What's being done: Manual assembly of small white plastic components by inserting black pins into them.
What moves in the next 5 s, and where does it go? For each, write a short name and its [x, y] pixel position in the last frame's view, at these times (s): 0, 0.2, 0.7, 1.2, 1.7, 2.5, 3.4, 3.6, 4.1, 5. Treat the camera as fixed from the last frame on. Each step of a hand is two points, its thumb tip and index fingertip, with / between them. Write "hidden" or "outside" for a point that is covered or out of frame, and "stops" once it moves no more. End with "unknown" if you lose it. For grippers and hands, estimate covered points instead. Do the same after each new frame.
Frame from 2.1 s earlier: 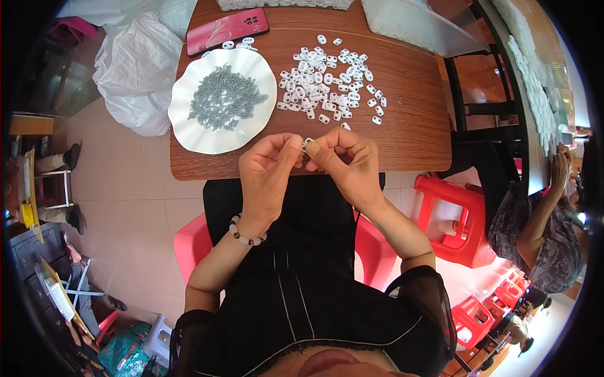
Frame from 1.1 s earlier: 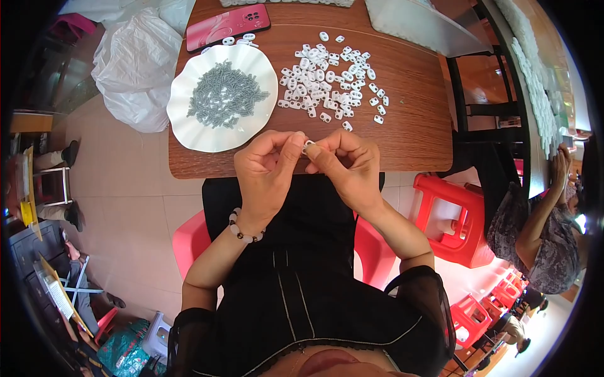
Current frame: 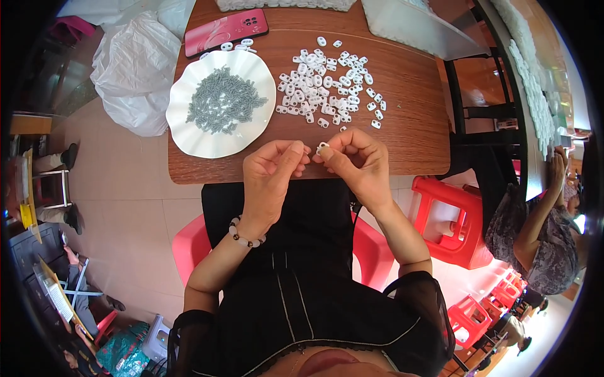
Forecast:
small white two-hole plastic insert: [322, 149] [325, 152] [328, 152] [332, 151] [336, 150] [329, 164] [323, 164] [322, 163] [324, 151] [328, 144]
left hand: [296, 146]/[306, 148] [303, 150]/[311, 153] [306, 154]/[313, 155] [312, 163]/[318, 164] [313, 161]/[318, 158] [312, 168]/[318, 164] [314, 168]/[316, 167] [312, 165]/[318, 163] [312, 152]/[319, 152] [299, 154]/[304, 155]
right hand: [326, 151]/[327, 150] [331, 149]/[327, 141] [323, 163]/[326, 157] [331, 167]/[330, 163] [334, 158]/[333, 141] [335, 165]/[333, 163] [329, 168]/[327, 168] [327, 165]/[324, 163] [330, 153]/[326, 150] [336, 144]/[337, 143]

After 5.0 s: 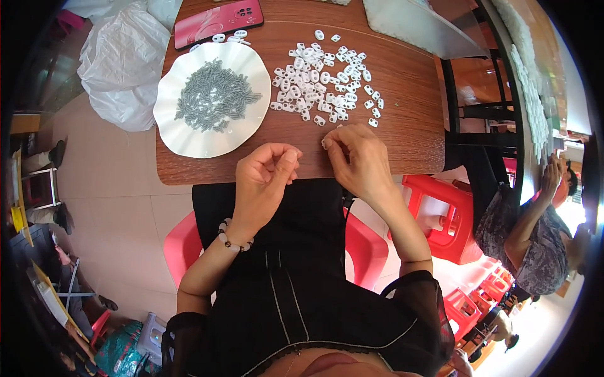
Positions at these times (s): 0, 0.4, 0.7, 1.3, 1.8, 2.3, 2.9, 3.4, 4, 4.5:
small white two-hole plastic insert: [319, 121] [319, 120] [315, 120] [318, 158] [317, 163] [313, 165] [316, 155] [311, 157] [312, 175] [325, 164]
left hand: [295, 154]/[299, 155] [286, 160]/[287, 159] [283, 159]/[287, 159] [303, 164]/[304, 167] [308, 166]/[304, 168] [308, 165]/[302, 166] [306, 159]/[311, 164] [295, 158]/[295, 159] [289, 167]/[282, 181] [295, 158]/[305, 165]
right hand: [332, 144]/[334, 142] [330, 125]/[332, 120] [325, 121]/[325, 115] [323, 165]/[321, 161] [325, 168]/[325, 164] [319, 172]/[318, 167] [322, 159]/[318, 155] [316, 164]/[319, 158] [309, 188]/[314, 177] [323, 172]/[328, 165]

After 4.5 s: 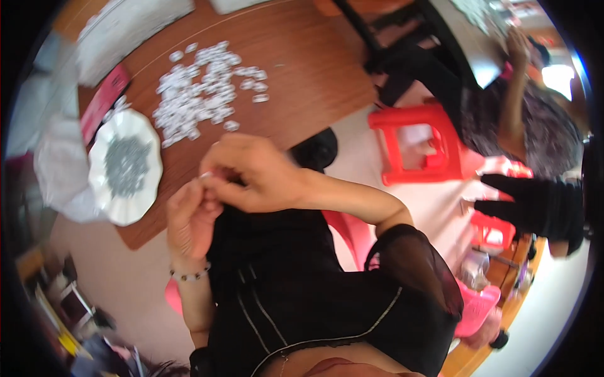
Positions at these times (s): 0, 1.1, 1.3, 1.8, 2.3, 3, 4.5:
right hand: [213, 182]/[214, 173] [210, 181]/[207, 177] [211, 180]/[210, 177] [213, 180]/[213, 178] [211, 180]/[212, 179] [210, 171]/[210, 169] [203, 175]/[201, 173]

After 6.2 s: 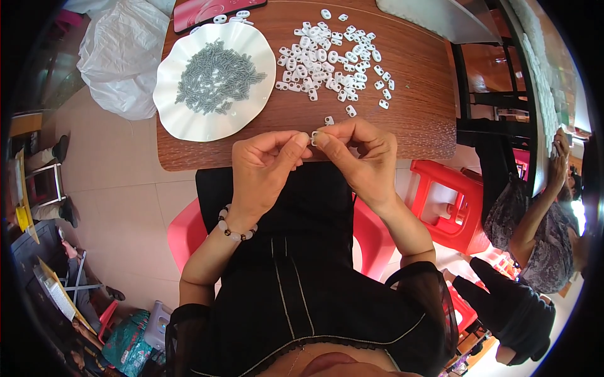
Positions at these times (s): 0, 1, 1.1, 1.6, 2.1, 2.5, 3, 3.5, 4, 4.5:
small white two-hole plastic insert: hidden [322, 134] [324, 136] [322, 138] [320, 139] [319, 140] [318, 141] [329, 136] [363, 138] [368, 134]
tiny grey metal spring pin: hidden [313, 134] [316, 135] [315, 139] [312, 138] [314, 137] [317, 136] [319, 135] [354, 136] [361, 132]
left hand: [303, 138]/[307, 138] [297, 135]/[307, 133] [300, 138]/[309, 135] [305, 141]/[311, 139] [299, 139]/[307, 138] [307, 140]/[314, 141] [308, 140]/[314, 142] [294, 132]/[306, 128] [323, 63]/[320, 51] [329, 57]/[326, 46]

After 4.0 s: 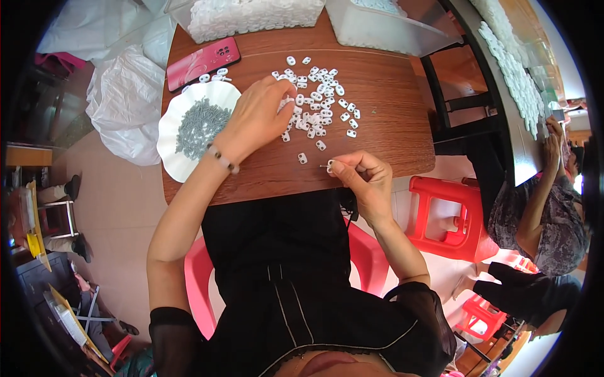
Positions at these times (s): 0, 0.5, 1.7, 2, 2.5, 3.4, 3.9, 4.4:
small white two-hole plastic insert: [330, 167] [336, 162] [322, 160] [317, 167] [316, 172] stops
tiny grey metal spring pin: [323, 166] [329, 162] [313, 164] [310, 165] [308, 169] stops
white oval plastic housing: hidden [298, 94] [309, 158] [302, 161] stops
left hand: [293, 106]/[289, 96] [300, 99]/[296, 89] [301, 163]/[307, 152] [293, 166]/[301, 155] [290, 169]/[300, 161] unknown
right hand: [339, 165]/[336, 164] [343, 162]/[340, 160] [333, 157]/[325, 161] [326, 164]/[322, 167] [322, 169]/[321, 171] stops

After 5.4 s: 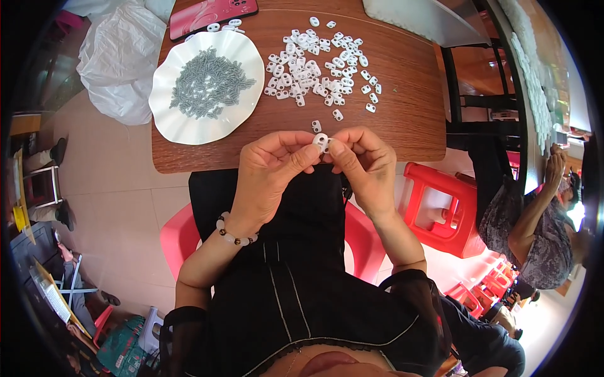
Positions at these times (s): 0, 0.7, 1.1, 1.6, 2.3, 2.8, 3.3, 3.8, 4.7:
small white two-hole plastic insert: [327, 146] [328, 150] [335, 170] [334, 175] [334, 174] [331, 177] [333, 179] [333, 181] [330, 150]
white oval plastic housing: [320, 142] [320, 144] [328, 160] [329, 167] [330, 166] [328, 171] [331, 173] [331, 178] [328, 147]
left hand: [312, 148]/[316, 138] [312, 152]/[319, 138] [317, 165]/[325, 154] [319, 173]/[327, 166] [319, 170]/[326, 171] [317, 173]/[324, 173] [321, 176]/[327, 176] [320, 179]/[327, 181] [318, 149]/[328, 153]
right hand: [335, 146]/[334, 144] [333, 152]/[333, 148] [335, 174]/[329, 128] [339, 184]/[310, 151] [340, 179]/[312, 153] [333, 183]/[311, 159] [329, 187]/[313, 163] [330, 187]/[313, 166] [337, 155]/[311, 135]

